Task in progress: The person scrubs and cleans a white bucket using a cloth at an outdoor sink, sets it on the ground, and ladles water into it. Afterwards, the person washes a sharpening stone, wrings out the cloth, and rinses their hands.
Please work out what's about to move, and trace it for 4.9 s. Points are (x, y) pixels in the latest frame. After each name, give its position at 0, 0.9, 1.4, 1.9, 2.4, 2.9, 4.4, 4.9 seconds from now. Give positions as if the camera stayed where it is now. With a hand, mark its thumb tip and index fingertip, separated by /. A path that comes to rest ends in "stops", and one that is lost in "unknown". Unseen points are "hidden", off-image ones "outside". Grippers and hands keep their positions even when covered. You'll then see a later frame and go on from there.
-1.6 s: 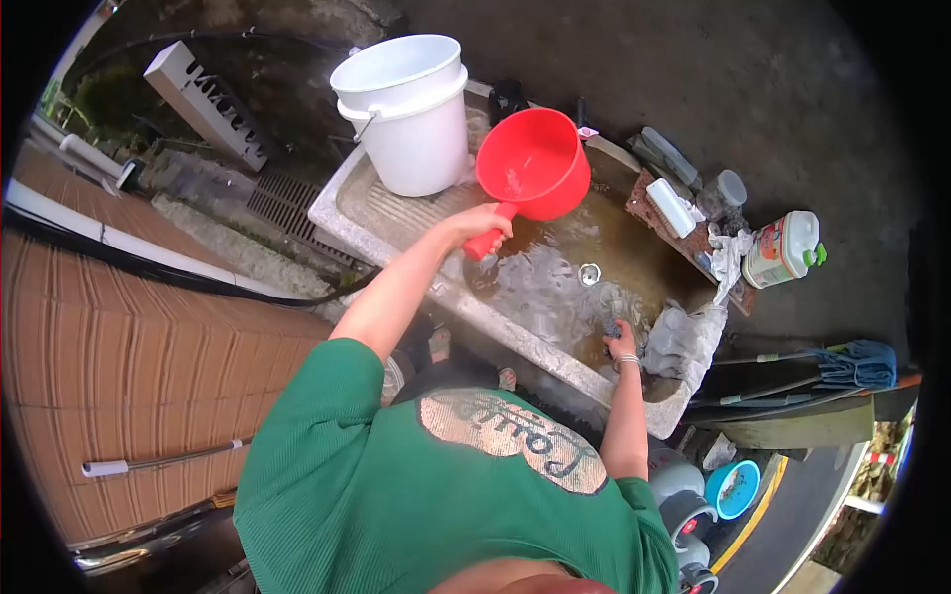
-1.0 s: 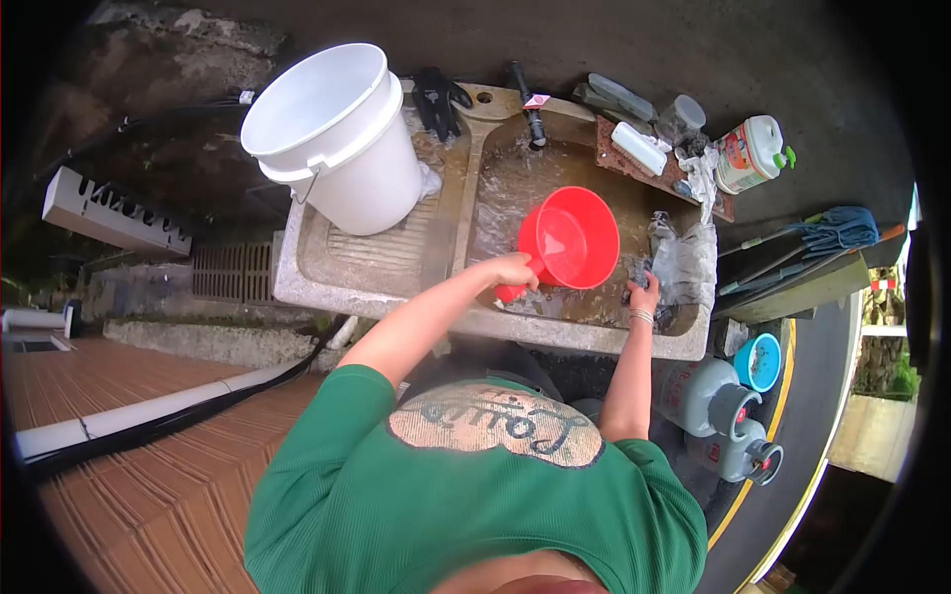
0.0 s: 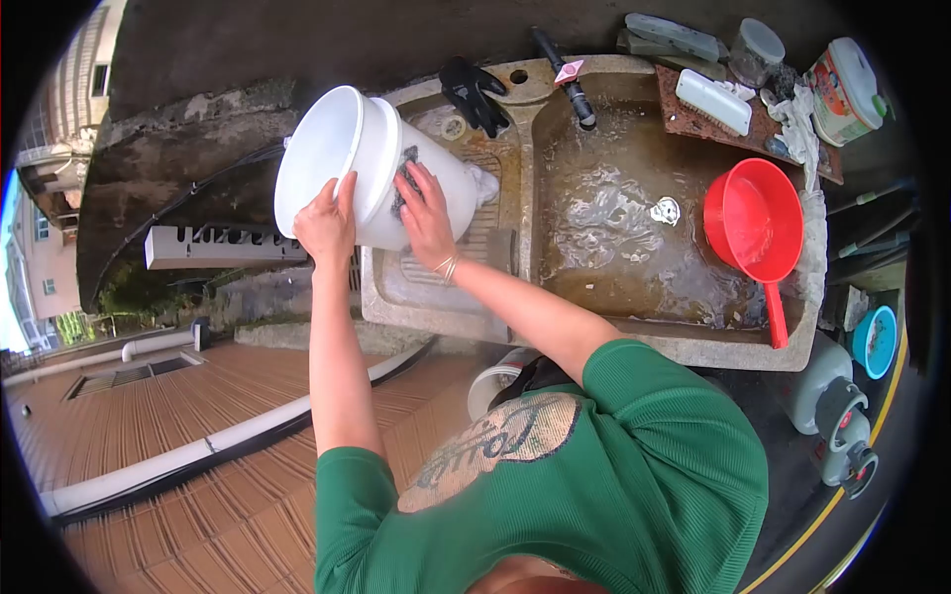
white plastic bucket: (371, 169) (369, 168) (358, 163) (367, 165) (366, 168) (363, 178) (367, 189) (361, 180)
grey steel wool scrubber: (406, 175) (405, 115) (372, 116) (369, 135) (384, 139) (391, 150) (374, 189) (380, 169)
left hand: (350, 179)/(333, 180) (329, 194)/(328, 218) (342, 144)/(351, 164) (330, 177)/(335, 197) (326, 193)/(329, 215) (360, 142)/(353, 164) (360, 165)/(350, 190) (354, 177)/(345, 201)
right hand: (404, 204)/(401, 172) (405, 105)/(403, 105) (365, 102)/(366, 89) (364, 176)/(370, 133) (382, 178)/(383, 144) (387, 188)/(382, 166) (392, 220)/(386, 216) (386, 190)/(390, 182)

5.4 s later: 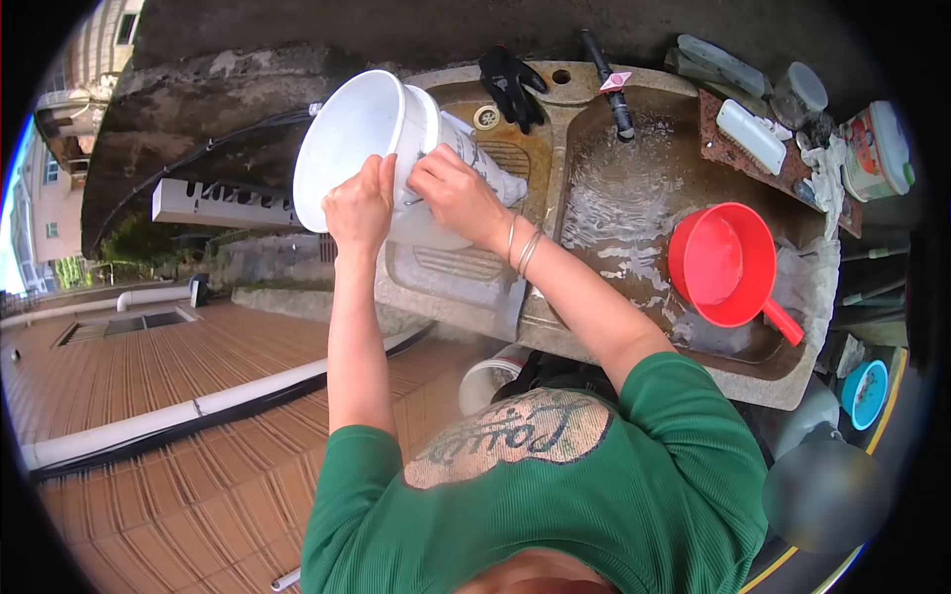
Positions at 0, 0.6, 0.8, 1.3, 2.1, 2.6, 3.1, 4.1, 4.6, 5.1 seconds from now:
grey steel wool scrubber: (415, 175) (475, 158) (494, 153) (539, 144) (416, 140) (435, 153) (439, 126) hidden hidden hidden
left hand: (391, 157)/(376, 181) (391, 165)/(377, 189) (387, 164)/(374, 187) (385, 162)/(376, 183) (375, 171)/(371, 189) (388, 157)/(378, 181) (390, 148)/(380, 174) (393, 154)/(382, 179) stops
right hand: (428, 186)/(421, 184) (467, 126)/(475, 111) (589, 177)/(597, 170) (533, 146)/(535, 131) (400, 181)/(418, 137) (428, 177)/(419, 163) (432, 153)/(432, 151) (438, 135)/(437, 133) (442, 120)/(440, 115) (457, 153)/(454, 149)

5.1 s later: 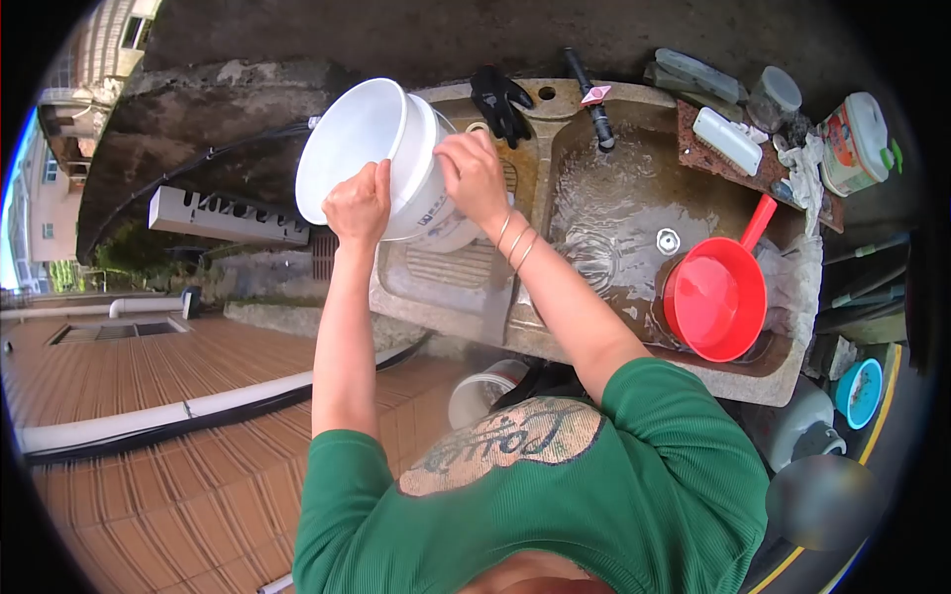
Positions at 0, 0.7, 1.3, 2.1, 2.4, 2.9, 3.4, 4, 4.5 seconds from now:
white plastic bucket: (386, 165) (397, 151) (399, 152) (402, 158) (395, 159) (398, 161) (406, 182) stops
grey steel wool scrubber: hidden (442, 130) (396, 152) (415, 189) (626, 219) (455, 138) (443, 136) (429, 135) (439, 143)
left hand: (384, 161)/(375, 185) (385, 134)/(388, 145) (356, 153)/(382, 160) (396, 143)/(384, 151) (399, 202)/(362, 155) (390, 159)/(371, 182) (341, 222)/(340, 247) (370, 187)/(363, 215) (369, 199)/(359, 224)
right hand: (446, 159)/(443, 155) (449, 134)/(447, 121) (385, 181)/(410, 137) (428, 206)/(417, 189) (622, 214)/(635, 211) (454, 134)/(458, 127) (442, 143)/(436, 147) (434, 127)/(424, 126) (443, 156)/(442, 138)

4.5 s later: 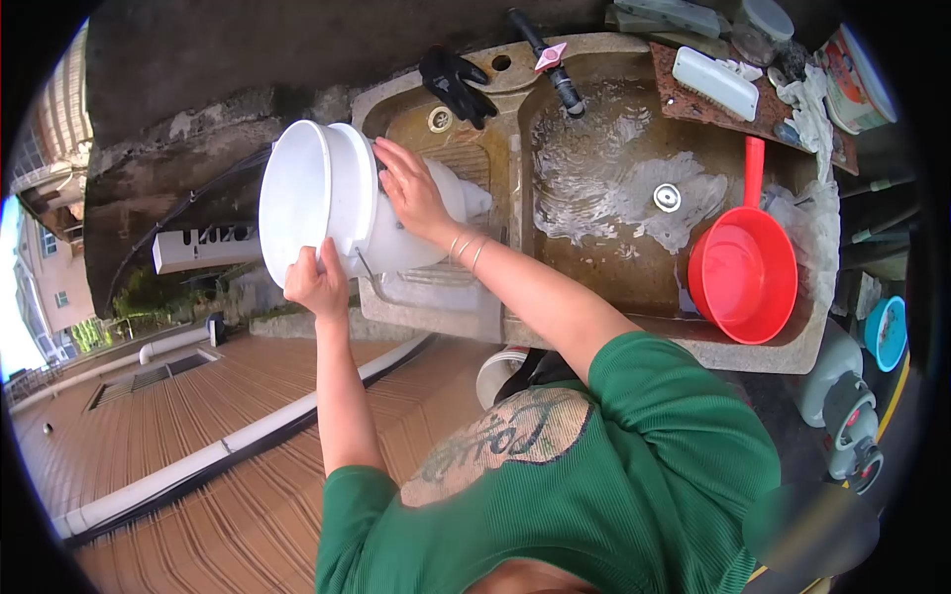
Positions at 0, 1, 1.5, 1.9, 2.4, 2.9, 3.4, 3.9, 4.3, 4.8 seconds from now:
white plastic bucket: (358, 205) (338, 172) (347, 193) (333, 206) (343, 181) (325, 194) (346, 183) (351, 183) (341, 175) (342, 197)
grey steel wool scrubber: (380, 160) (458, 136) stops
small white cloth: (475, 199) (568, 172) (415, 161) (344, 122) (331, 182) (359, 164) (390, 146) (441, 175) (430, 147) (374, 145)
left hand: (325, 238)/(322, 264) (281, 157)/(285, 178) (255, 176)/(266, 190) (242, 208)/(255, 217) (247, 161)/(253, 176) (268, 159)/(273, 166) (259, 154)/(266, 158) (256, 154)/(259, 161) (335, 225)/(323, 221) (313, 165)/(314, 180)
right hand: (392, 171)/(387, 149) (571, 180)/(573, 161) (411, 172)/(412, 154) (343, 126)/(344, 111) (333, 246)/(317, 237) (307, 130)/(312, 118) (367, 182)/(363, 147) (428, 182)/(450, 152) (426, 159)/(439, 129) (367, 159)/(379, 126)

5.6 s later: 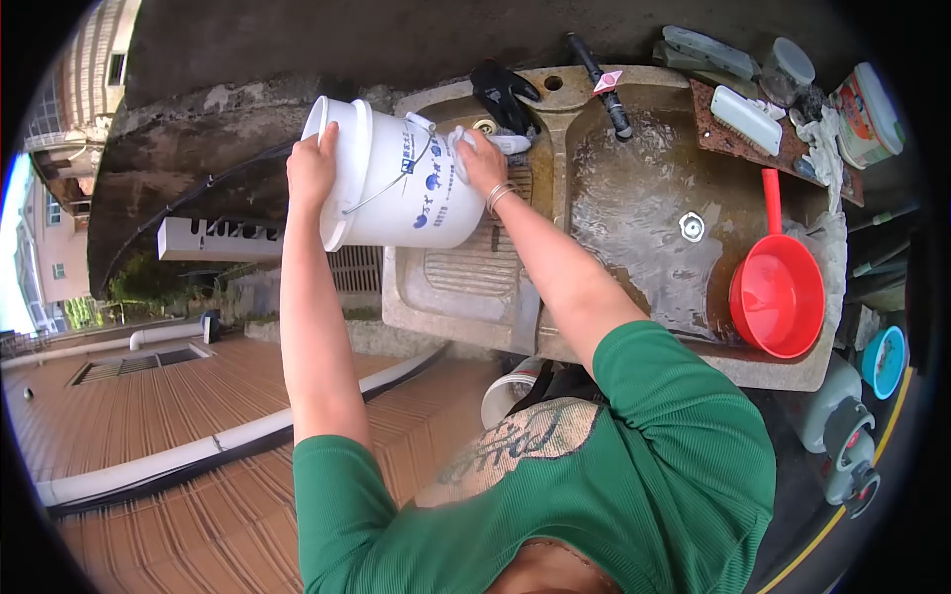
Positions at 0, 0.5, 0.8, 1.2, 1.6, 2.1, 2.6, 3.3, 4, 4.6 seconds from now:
white plastic bucket: (391, 177) (396, 173) (398, 170) (412, 157) (433, 160) (428, 155) (414, 152) (429, 157) (426, 157) (416, 159)
small white cloth: (478, 146) (452, 197) (564, 164) (645, 208) (507, 153) (526, 168) (494, 158) (461, 219) (514, 215) (536, 200)
left hand: (334, 125)/(330, 145) (328, 116)/(327, 132) (347, 113)/(345, 125) (395, 181)/(378, 177) (441, 159)/(421, 172) (435, 126)/(412, 150) (417, 147)/(411, 159) (436, 122)/(421, 146) (433, 121)/(418, 144) (428, 124)/(416, 143)
right hand: (460, 145)/(465, 136) (443, 219)/(447, 186) (576, 162)/(585, 144) (640, 213)/(652, 202) (500, 141)/(505, 130) (500, 164)/(505, 151) (496, 158)/(497, 149) (440, 239)/(440, 215) (484, 211)/(488, 199) (555, 178)/(547, 174)

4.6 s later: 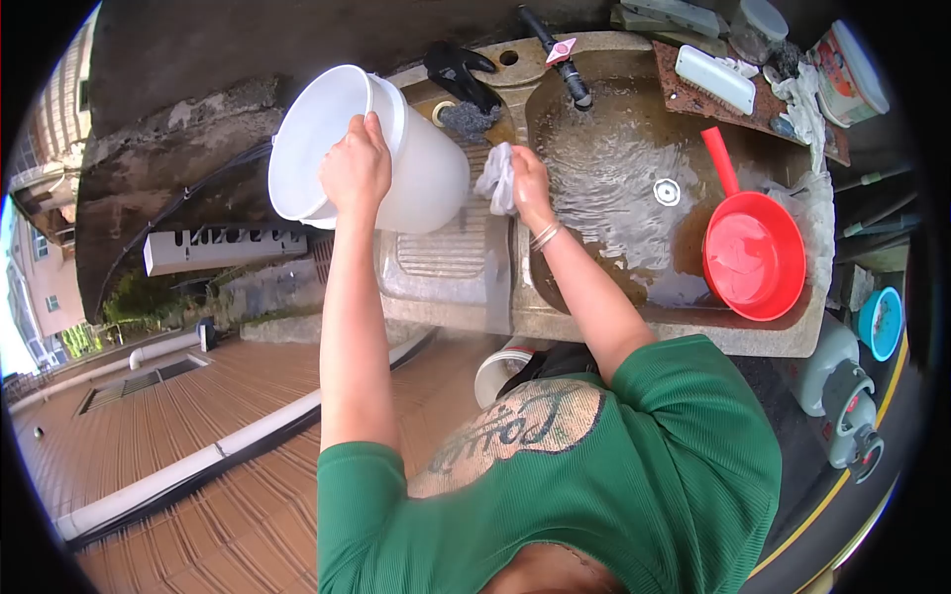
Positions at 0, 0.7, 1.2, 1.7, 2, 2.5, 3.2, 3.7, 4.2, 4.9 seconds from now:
white plastic bucket: (366, 153) (347, 155) (338, 152) (335, 164) (365, 148) (380, 162) (339, 190) stops
small white cloth: (498, 178) (382, 136) (420, 140) (456, 145) (429, 130) (437, 82) (416, 166) (443, 181) (458, 188) (360, 156)
left hand: (373, 118)/(366, 136) (340, 158)/(345, 177) (348, 152)/(353, 163) (382, 108)/(373, 126) (380, 153)/(372, 175) (368, 168)/(368, 187) (319, 182)/(367, 178) (328, 184)/(368, 178) (347, 178)/(368, 179) (332, 188)/(360, 181)
right hand: (515, 154)/(508, 150) (375, 171)/(373, 143) (374, 60)/(368, 64) (399, 161)/(397, 140) (422, 156)/(415, 142) (445, 116)/(428, 109) (422, 197)/(399, 185) (406, 215)/(384, 210) (414, 216)/(388, 210) (369, 163)/(352, 142)

